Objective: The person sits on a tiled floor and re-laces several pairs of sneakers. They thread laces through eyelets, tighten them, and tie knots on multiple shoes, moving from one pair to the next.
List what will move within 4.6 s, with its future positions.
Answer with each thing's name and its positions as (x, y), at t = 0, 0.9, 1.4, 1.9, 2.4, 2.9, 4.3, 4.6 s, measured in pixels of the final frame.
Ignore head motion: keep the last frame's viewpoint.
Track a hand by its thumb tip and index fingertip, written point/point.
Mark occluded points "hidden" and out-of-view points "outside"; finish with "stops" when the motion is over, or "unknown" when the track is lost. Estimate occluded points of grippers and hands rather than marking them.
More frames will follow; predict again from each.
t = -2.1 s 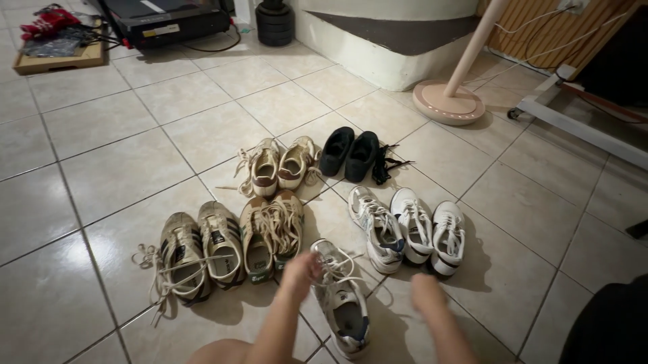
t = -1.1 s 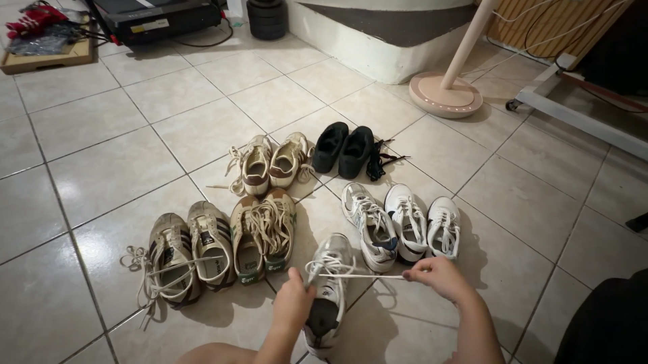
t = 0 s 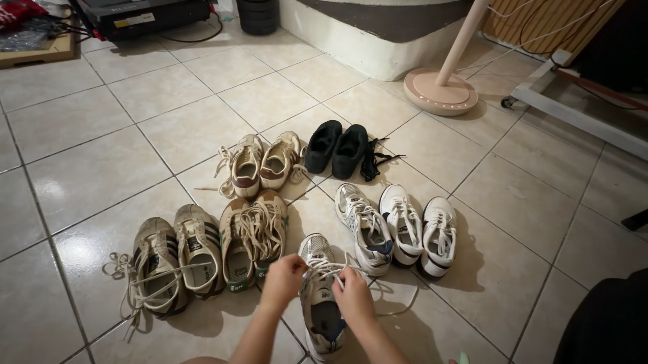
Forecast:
white and silver running sneaker: (322, 295) (314, 297) (315, 294) (314, 294) (316, 289) (314, 290) (316, 290) (316, 282)
white shoelace: (326, 269) (313, 273) (311, 270) (314, 270) (314, 265) (310, 263) (307, 258) (307, 258)
left hand: (302, 265)/(302, 264) (287, 291)/(288, 278) (314, 283)/(303, 268) (300, 269)/(297, 271) (293, 263)/(291, 267) (303, 270)/(302, 268) (311, 293)/(309, 266) (309, 285)/(311, 274)
right hand: (335, 281)/(342, 280) (327, 283)/(332, 265) (323, 272)/(316, 268) (334, 278)/(333, 264) (329, 275)/(332, 268) (316, 282)/(318, 275) (327, 302)/(328, 261) (333, 288)/(340, 267)

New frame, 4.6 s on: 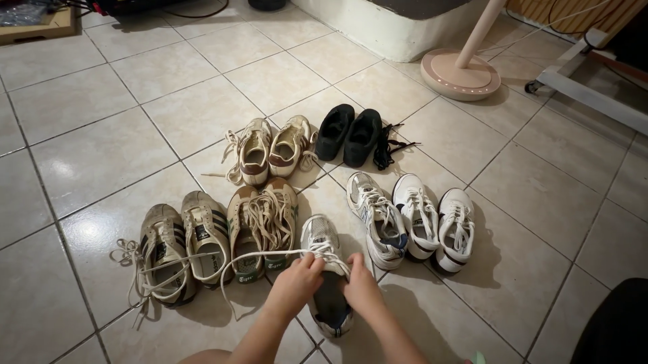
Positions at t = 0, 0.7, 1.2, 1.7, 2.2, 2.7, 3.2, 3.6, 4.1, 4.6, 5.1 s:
white and silver running sneaker: (326, 276) (325, 284) (327, 286) (327, 286) (325, 286) (324, 285) (325, 287) (323, 287) (331, 289) (324, 301) (326, 309)
white shoelace: (316, 252) (325, 261) (336, 259) (335, 261) (329, 255) (339, 260) (334, 259) (335, 261) (287, 278) (292, 300) (324, 277)
left hand: (319, 280)/(321, 268) (323, 269)/(314, 250) (295, 247)/(295, 237) (321, 254)/(328, 255) (330, 256)/(331, 262) (338, 281)/(331, 273) (331, 280)/(331, 273) (327, 276)/(326, 271) (194, 279)/(190, 274) (244, 273)/(246, 268) (328, 273)/(326, 262)
right hand: (343, 282)/(351, 260) (345, 277)/(349, 270) (419, 224)/(407, 227) (367, 257)/(366, 274) (355, 267)/(346, 265) (350, 269)/(349, 261) (343, 273)/(341, 261) (340, 279)/(350, 256) (350, 277)/(358, 257) (326, 301)/(327, 272) (320, 282)/(311, 285)

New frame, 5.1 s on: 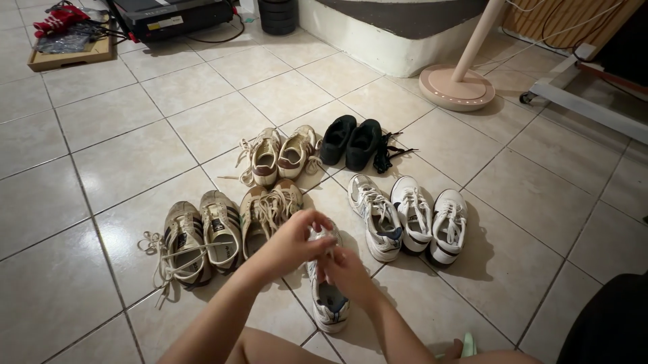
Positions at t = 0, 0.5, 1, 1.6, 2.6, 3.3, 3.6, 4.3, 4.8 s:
white shoelace: (324, 241) (342, 244) (336, 245) (326, 250) (324, 251) (351, 249) (369, 239) (330, 239) (333, 257)
left hand: (327, 238)/(326, 231) (313, 258)/(314, 262) (317, 257)/(316, 253) (313, 257)/(310, 259) (319, 261)/(313, 264) (319, 262)/(309, 260) (325, 264)/(325, 245) (318, 248)/(324, 252) (324, 239)/(331, 247)
right hand: (322, 253)/(314, 258) (366, 230)/(363, 227) (345, 238)/(343, 236) (324, 264)/(331, 264) (327, 269)/(321, 265) (407, 230)/(403, 232) (429, 215)/(429, 213) (323, 272)/(325, 248) (356, 216)/(349, 231)

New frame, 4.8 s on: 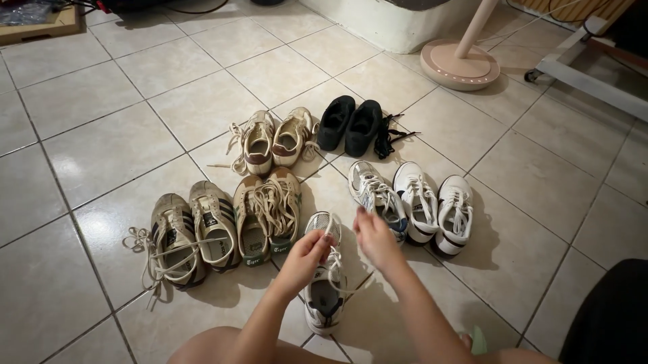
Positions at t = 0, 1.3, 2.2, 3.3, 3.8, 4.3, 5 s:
white and silver running sneaker: (324, 274) (326, 271) (330, 264) (328, 270) (329, 277) (330, 282) (340, 198)
white shoelace: (335, 258) (341, 264) (335, 251) (332, 252) (336, 255) (337, 257) (345, 187)
left hand: (325, 239)/(333, 247) (312, 282)/(311, 275) (325, 264)/(321, 260) (318, 235)/(324, 241) (328, 267)/(335, 261) (341, 273)/(336, 264) (340, 236)/(344, 232)
right hand: (360, 213)/(352, 229) (355, 263)/(355, 272) (350, 228)/(347, 235) (360, 230)/(355, 244) (362, 239)/(358, 250) (351, 262)/(344, 266) (380, 228)/(376, 220)

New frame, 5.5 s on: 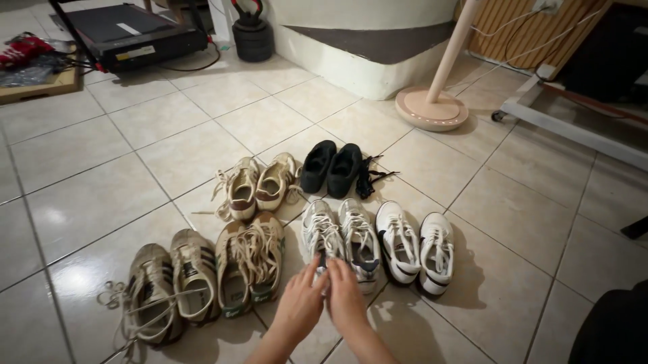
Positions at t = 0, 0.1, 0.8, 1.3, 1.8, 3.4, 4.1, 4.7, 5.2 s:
tan sneaker with green stripes: (234, 270) (234, 270) (262, 305) (262, 300) (260, 306) (258, 338) stops
tan sneaker with green stripes: (264, 258) (264, 258) (296, 290) (296, 291) (296, 324) stops
beige shoelaces: (253, 251) (253, 251) (292, 293) (291, 291) (357, 209) (351, 323) (347, 316) (342, 338) (342, 343)
left hand: (312, 296)/(320, 270) (292, 292)/(293, 270) (312, 347)/(311, 344) (293, 318)/(283, 318) (298, 325)/(288, 332) (258, 269)/(267, 262) (253, 250)/(257, 254) (295, 301)/(298, 301) (306, 303)/(308, 303)
right hand: (333, 286)/(332, 262) (317, 297)/(319, 270) (324, 297)/(323, 279) (304, 316)/(309, 299) (368, 225)/(368, 219) (343, 302)/(342, 305) (349, 283)/(346, 285) (314, 320)/(321, 279) (319, 307)/(309, 307)

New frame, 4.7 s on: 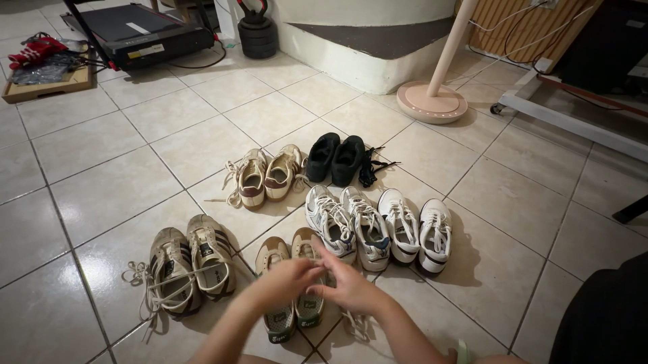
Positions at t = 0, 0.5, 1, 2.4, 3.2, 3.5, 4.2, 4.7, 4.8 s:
tan sneaker with green stripes: (308, 278) (308, 278) (308, 278) (308, 278) (308, 272) (305, 264) (303, 250) stops
beige shoelaces: (346, 303) (346, 306) (352, 266) (361, 299) (373, 286) (365, 285) (361, 280) stops
left hand: (304, 267)/(307, 269) (315, 265)/(316, 267) (283, 236)/(281, 253) (326, 276)/(324, 274) (307, 281)/(306, 281) (297, 252)/(292, 253) (294, 250)/(292, 246) stops
right hand: (321, 283)/(327, 249) (325, 270)/(316, 272) (416, 270)/(418, 271) (332, 281)/(327, 278) (337, 286)/(335, 285) (318, 263)/(318, 261) (303, 252)/(301, 254) stops

